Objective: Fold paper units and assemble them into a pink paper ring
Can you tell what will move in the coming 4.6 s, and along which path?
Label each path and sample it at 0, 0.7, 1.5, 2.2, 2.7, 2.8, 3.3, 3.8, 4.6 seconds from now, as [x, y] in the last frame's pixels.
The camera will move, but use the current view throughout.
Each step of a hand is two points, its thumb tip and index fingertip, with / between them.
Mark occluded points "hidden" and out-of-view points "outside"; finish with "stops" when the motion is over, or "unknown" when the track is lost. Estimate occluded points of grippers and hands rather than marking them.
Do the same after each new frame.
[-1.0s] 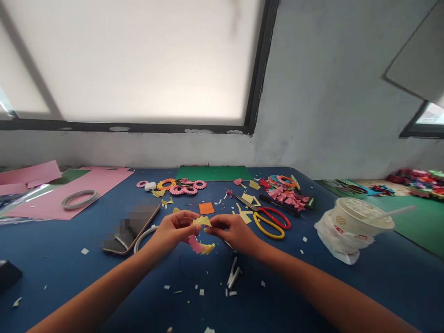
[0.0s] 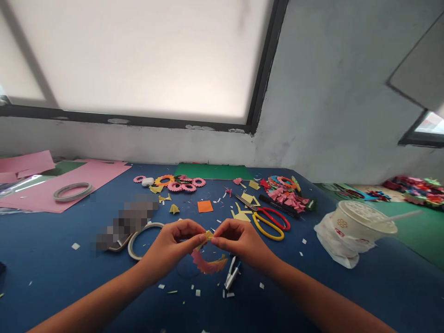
pink and yellow paper ring: [209, 255] [210, 261] [214, 262] [214, 265] [214, 265] [214, 260] stops
left hand: [209, 236]/[208, 237] [211, 245]/[212, 250] [212, 242]/[214, 247] [212, 245]/[214, 247] [211, 241]/[213, 242] [211, 240]/[212, 240] [213, 243]/[213, 243] [213, 245]/[216, 246] [211, 240]/[214, 240]

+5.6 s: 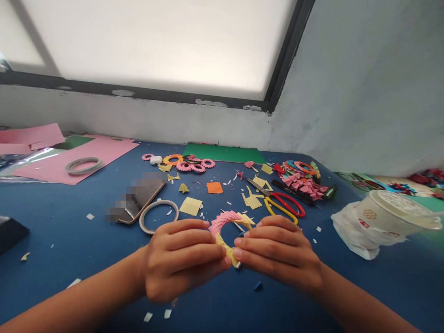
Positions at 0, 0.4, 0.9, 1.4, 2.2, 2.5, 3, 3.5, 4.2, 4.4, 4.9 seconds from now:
pink and yellow paper ring: [230, 233] [227, 232] [230, 236] [226, 237] [227, 234] [226, 234] [225, 232] [226, 234] [229, 225] [221, 214] [217, 208]
metal tweezers: [241, 228] [241, 228] hidden hidden hidden hidden hidden hidden [256, 248] [281, 221] [256, 253]
left hand: [224, 259]/[230, 269] [224, 259]/[228, 266] [227, 269]/[223, 264] [222, 263]/[216, 266] [222, 257]/[212, 270] [220, 261]/[218, 268] [219, 259]/[214, 268] [218, 257]/[216, 269] [209, 243]/[214, 251] [213, 231]/[210, 240] [205, 227]/[209, 237]
right hand: [249, 253]/[234, 263] [241, 253]/[230, 256] [244, 267]/[233, 265] [235, 265]/[227, 267] [233, 261]/[228, 265] [229, 258]/[226, 265] [231, 254]/[225, 260] [233, 253]/[226, 262] [237, 216]/[238, 219] [264, 195]/[257, 183] [245, 252]/[229, 242]

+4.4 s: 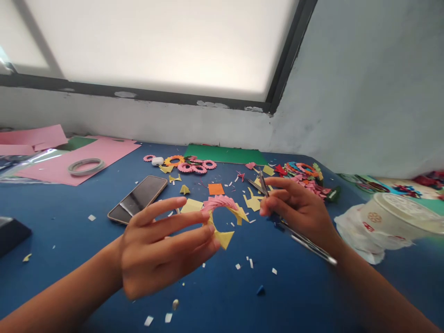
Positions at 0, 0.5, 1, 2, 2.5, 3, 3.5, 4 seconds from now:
pink and yellow paper ring: [223, 217] [219, 211] [217, 211] [224, 217] [228, 220] [224, 221] [230, 220] [226, 217]
metal tweezers: [284, 225] [259, 257] [257, 257] [249, 261] [250, 273] stops
left hand: [215, 235]/[212, 244] [207, 230]/[212, 241] [207, 225]/[208, 247] unknown
right hand: [267, 199]/[260, 185] [248, 256]/[231, 246] [242, 251]/[227, 242] [228, 236]/[220, 230] [226, 250]/[224, 257] [224, 244]/[229, 257] [224, 239]/[225, 242] [218, 232]/[220, 238]

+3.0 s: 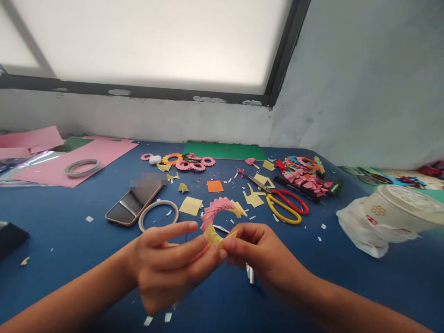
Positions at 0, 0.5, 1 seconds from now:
left hand: [206, 246]/[211, 264] [205, 235]/[211, 240] [155, 195]/[136, 175]
right hand: [221, 243]/[226, 256] [221, 237]/[223, 240] [215, 230]/[218, 236]

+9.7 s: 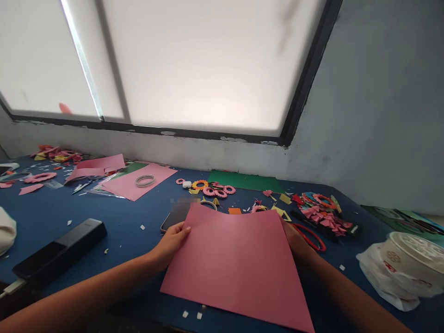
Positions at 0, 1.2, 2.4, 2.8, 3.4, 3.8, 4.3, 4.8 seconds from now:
pink paper sheet: [234, 262] [236, 282] [230, 256] [230, 259] [235, 266] [233, 263] [234, 278] [235, 286]
left hand: [195, 226]/[199, 226] [206, 253]/[208, 235] [212, 274]/[220, 244] [211, 274]/[218, 245] [214, 274]/[226, 250] [259, 291]/[264, 271] [257, 252]/[257, 236] [259, 237]/[259, 224]
right hand: [273, 219]/[262, 220] [248, 293]/[239, 287] unknown

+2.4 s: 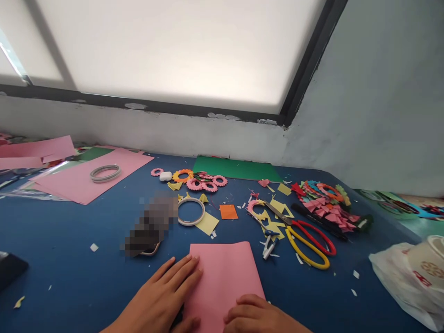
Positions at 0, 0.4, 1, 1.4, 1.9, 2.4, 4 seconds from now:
pink paper sheet: [223, 287] [224, 289] [231, 300] [227, 294] [230, 320] [231, 332] outside
left hand: [197, 319]/[209, 270] [197, 319]/[206, 268] [201, 320]/[217, 274] outside/[269, 298] [259, 273]/[256, 246] [258, 247]/[257, 228] [230, 324]/[239, 286]

